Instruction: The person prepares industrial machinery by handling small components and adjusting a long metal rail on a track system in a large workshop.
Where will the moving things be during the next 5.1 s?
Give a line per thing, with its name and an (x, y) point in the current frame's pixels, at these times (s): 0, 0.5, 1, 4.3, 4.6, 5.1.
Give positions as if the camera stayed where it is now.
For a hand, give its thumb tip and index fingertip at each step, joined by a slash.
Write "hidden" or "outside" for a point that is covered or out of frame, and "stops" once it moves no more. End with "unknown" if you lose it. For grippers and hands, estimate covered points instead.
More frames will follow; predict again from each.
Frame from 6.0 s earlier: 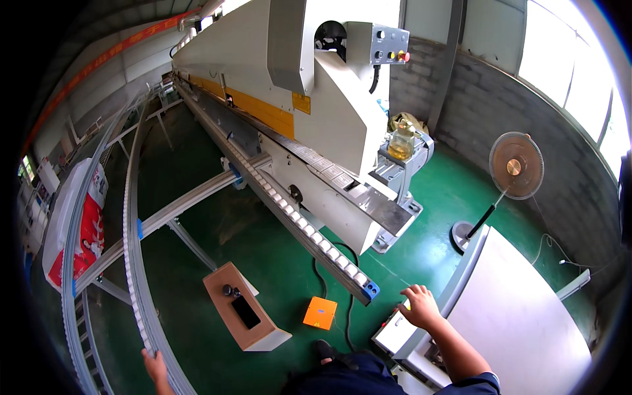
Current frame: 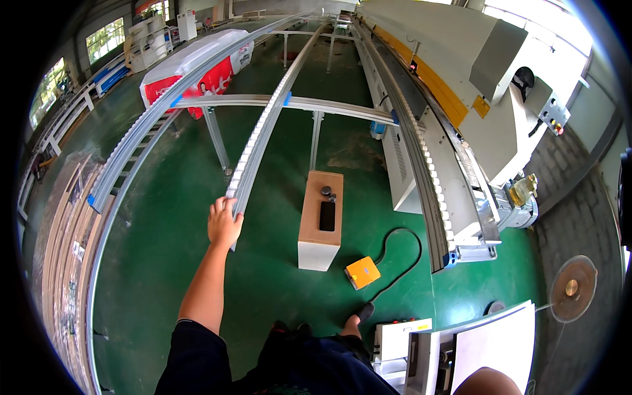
left hand: (239, 214)/(234, 201) (239, 215)/(234, 201) (239, 214)/(234, 202) (120, 335)/(136, 280) (240, 205)/(236, 192) (235, 235)/(224, 211)

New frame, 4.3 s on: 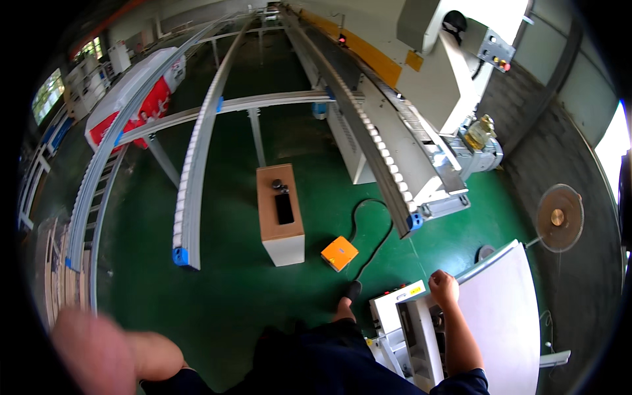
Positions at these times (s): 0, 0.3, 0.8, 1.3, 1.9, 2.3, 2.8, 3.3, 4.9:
left hand: (89, 356)/(79, 307) (191, 221)/(185, 209) (202, 250)/(186, 230) (200, 223)/(187, 199) (196, 200)/(188, 173) (192, 194)/(186, 168) (191, 193)/(186, 168) (193, 192)/(186, 170) (198, 186)/(195, 170)
right hand: (433, 280)/(436, 280) (440, 278)/(441, 279) (440, 271)/(442, 264) (414, 220)/(421, 203) (388, 184)/(390, 159) (382, 171)/(379, 151) (379, 170)/(377, 154) (377, 167)/(377, 154) (383, 160)/(381, 152)

